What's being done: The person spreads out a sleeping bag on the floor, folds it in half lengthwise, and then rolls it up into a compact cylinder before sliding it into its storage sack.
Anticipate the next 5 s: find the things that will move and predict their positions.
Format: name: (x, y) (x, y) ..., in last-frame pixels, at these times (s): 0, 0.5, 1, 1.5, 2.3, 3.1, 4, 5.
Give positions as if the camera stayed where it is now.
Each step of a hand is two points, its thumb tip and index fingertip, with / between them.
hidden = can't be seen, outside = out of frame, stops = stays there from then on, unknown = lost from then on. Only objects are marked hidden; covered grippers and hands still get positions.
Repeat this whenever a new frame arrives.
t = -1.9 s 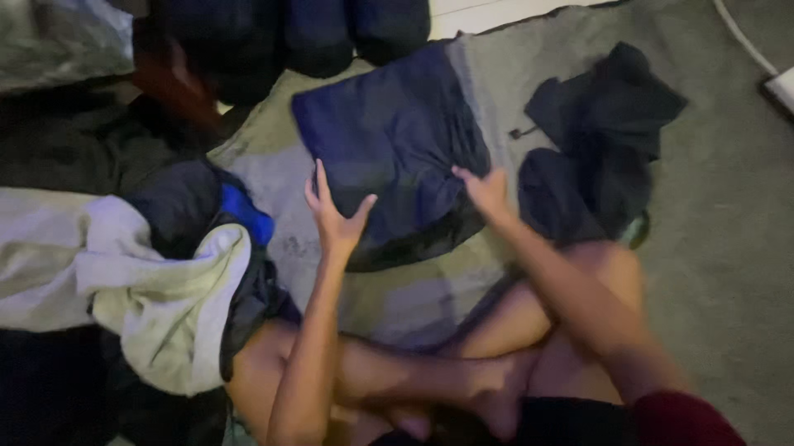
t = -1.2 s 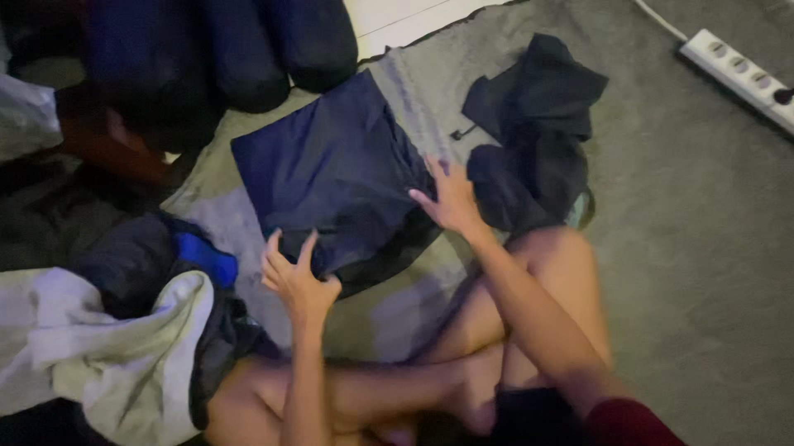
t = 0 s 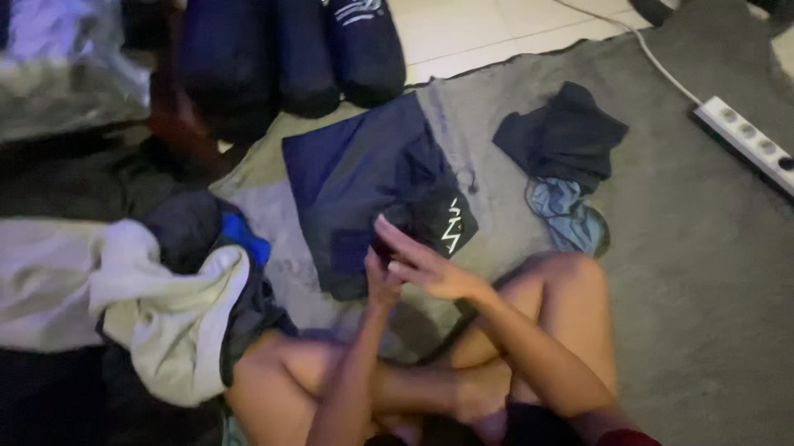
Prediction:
dark storage sack with white logo: (428, 225) (412, 242) (405, 223) (386, 161) (402, 209) (404, 228) (398, 272) (491, 145)
left hand: (408, 259)/(398, 225) (421, 253)/(403, 236) (364, 235)/(340, 201) (294, 171)/(302, 157) (348, 185)/(352, 193) (358, 247)/(341, 210) (406, 229)/(422, 222) (383, 300)/(374, 253)
right hand: (400, 263)/(390, 221) (416, 250)/(412, 238) (463, 195)/(446, 176) (485, 122)/(465, 113) (431, 164)/(420, 165) (436, 222)/(441, 166) (423, 237)/(417, 224) (461, 245)/(457, 192)

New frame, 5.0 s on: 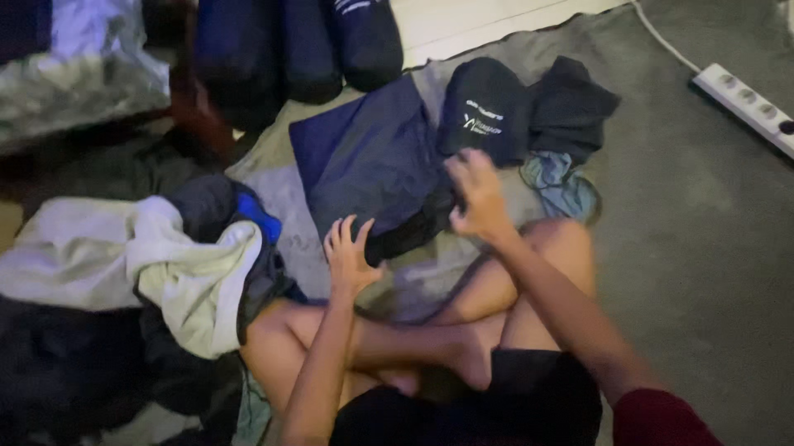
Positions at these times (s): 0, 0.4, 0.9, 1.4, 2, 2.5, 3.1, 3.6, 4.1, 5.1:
navy sleeping bag: (370, 167) (357, 175) (364, 182) (360, 174) (367, 177) (367, 186) (368, 186) (367, 181) (365, 184) (361, 188)
left hand: (384, 269)/(374, 224) (381, 239)/(395, 217) (381, 242)/(388, 218) (394, 258)/(392, 226) (378, 225)/(375, 220) (374, 246)/(379, 227) (403, 257)/(391, 225) (389, 251)/(376, 229) (391, 232)/(377, 233) (385, 243)/(379, 234)
right hand: (454, 214)/(447, 162) (426, 234)/(405, 211) (422, 231)/(413, 215) (412, 229)/(395, 207) (421, 227)/(411, 212) (411, 261)/(397, 216) (394, 246)/(403, 224) (419, 246)/(409, 215) (404, 233)/(427, 228) (405, 246)/(409, 212)

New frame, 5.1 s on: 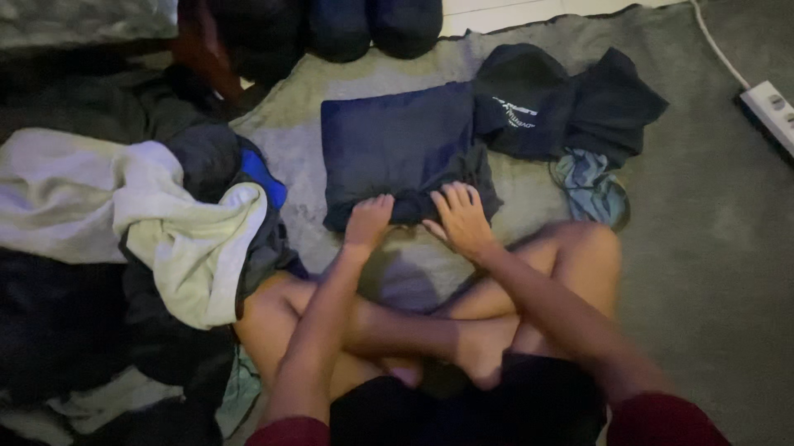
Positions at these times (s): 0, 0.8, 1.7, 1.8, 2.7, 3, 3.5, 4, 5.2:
navy sleeping bag: (404, 159) (409, 160) (409, 160) (406, 158) (409, 168) (405, 167) (410, 178) (410, 178) (412, 184)
left hand: (397, 220)/(392, 210) (415, 232)/(392, 218) (415, 214)/(390, 209) (415, 215)/(390, 211) (382, 224)/(377, 185) (396, 228)/(376, 198) (392, 245)/(387, 188) (386, 197)/(388, 192) (401, 230)/(395, 201)
right hand: (421, 227)/(430, 191) (439, 223)/(447, 212) (425, 214)/(434, 183) (431, 205)/(434, 192) (456, 235)/(453, 188) (450, 214)/(460, 201) (454, 235)/(457, 219) (450, 241)/(431, 188) (450, 249)/(423, 185)

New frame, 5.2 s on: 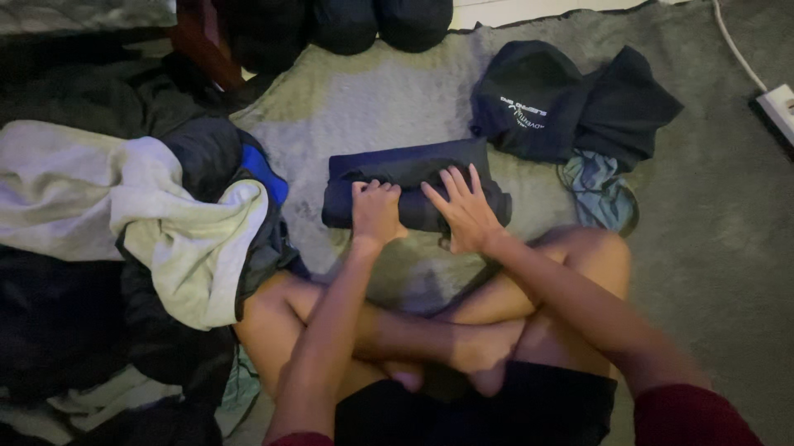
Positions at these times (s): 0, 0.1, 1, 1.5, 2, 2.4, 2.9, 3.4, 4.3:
navy sleeping bag: (414, 190) (414, 188) (409, 196) (412, 191) (404, 192) (406, 186) (404, 182) (406, 175) (430, 182)
left hand: (402, 235)/(397, 206) (404, 233)/(397, 206) (402, 239)/(391, 194) (398, 231)/(396, 180) (372, 221)/(375, 195) (384, 221)/(375, 189) (386, 216)/(375, 178) (400, 209)/(396, 163) (440, 223)/(424, 174)
right hand: (453, 256)/(425, 191) (449, 242)/(431, 188) (431, 219)/(435, 200) (437, 225)/(428, 180) (426, 218)/(428, 185) (431, 214)/(418, 165) (419, 216)/(387, 164) (408, 202)/(421, 147) (422, 206)/(421, 172)

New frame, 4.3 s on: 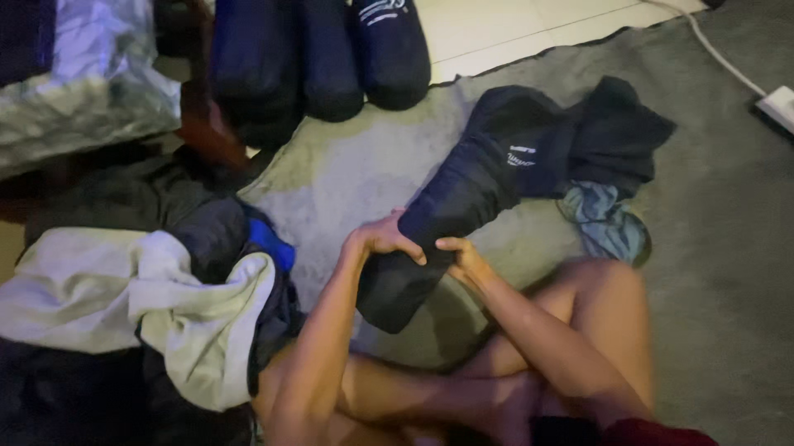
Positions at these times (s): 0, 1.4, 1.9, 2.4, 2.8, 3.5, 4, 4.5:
navy sleeping bag: (428, 235) (491, 198) (462, 213) (446, 236) (459, 274) (462, 298) (454, 296) (446, 297)
dark storage sack with white logo: (527, 140) (413, 177) (386, 189) (369, 176) (393, 174) (410, 186) (433, 189) (420, 198)
left hand: (440, 278)/(423, 227) (372, 171)/(374, 161) (370, 184)/(380, 158) (378, 197)/(414, 165) (438, 223)/(450, 214) (458, 259)/(473, 235) (443, 284)/(405, 228) (446, 260)/(402, 235)
right hand: (424, 259)/(420, 225) (474, 207)/(503, 174) (451, 233)/(454, 184) (423, 252)/(428, 197) (418, 246)/(442, 183) (430, 241)/(428, 226) (442, 228)/(443, 220) (445, 236)/(450, 235)

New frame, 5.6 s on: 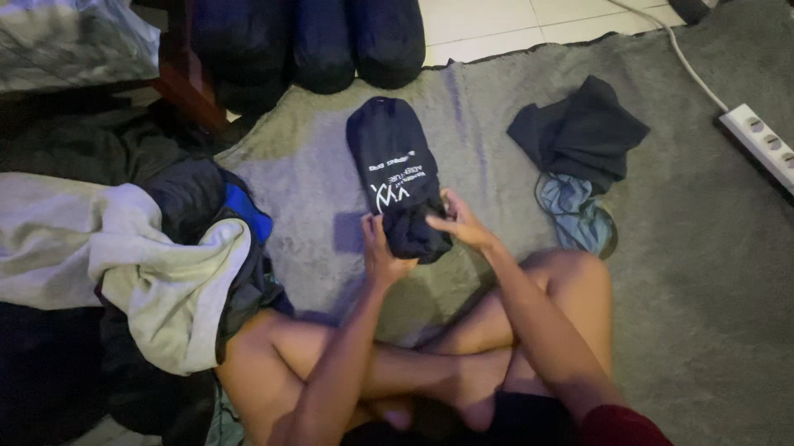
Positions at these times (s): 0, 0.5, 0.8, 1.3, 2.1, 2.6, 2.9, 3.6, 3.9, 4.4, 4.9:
dark storage sack with white logo: (395, 171) (393, 173) (394, 175) (390, 179) (401, 166) (406, 160) (416, 156) (426, 154) stops
left hand: (425, 259)/(393, 216) (385, 231)/(383, 233) (421, 278)/(397, 240) (418, 245)/(404, 228) (420, 255)/(420, 243) (388, 233)/(361, 203) (405, 239)/(397, 222) (460, 286)/(460, 282) (403, 228)/(392, 218) (411, 229)/(399, 210) (420, 247)/(420, 248)
right hand: (415, 215)/(420, 197) (433, 249)/(450, 246) (425, 265)/(425, 234) (443, 232)/(442, 234) (423, 201)/(447, 200) (404, 244)/(443, 191) (407, 233)/(436, 198) (437, 212)/(454, 199) (432, 212)/(448, 189) (409, 226)/(451, 185) (463, 180)/(476, 173)

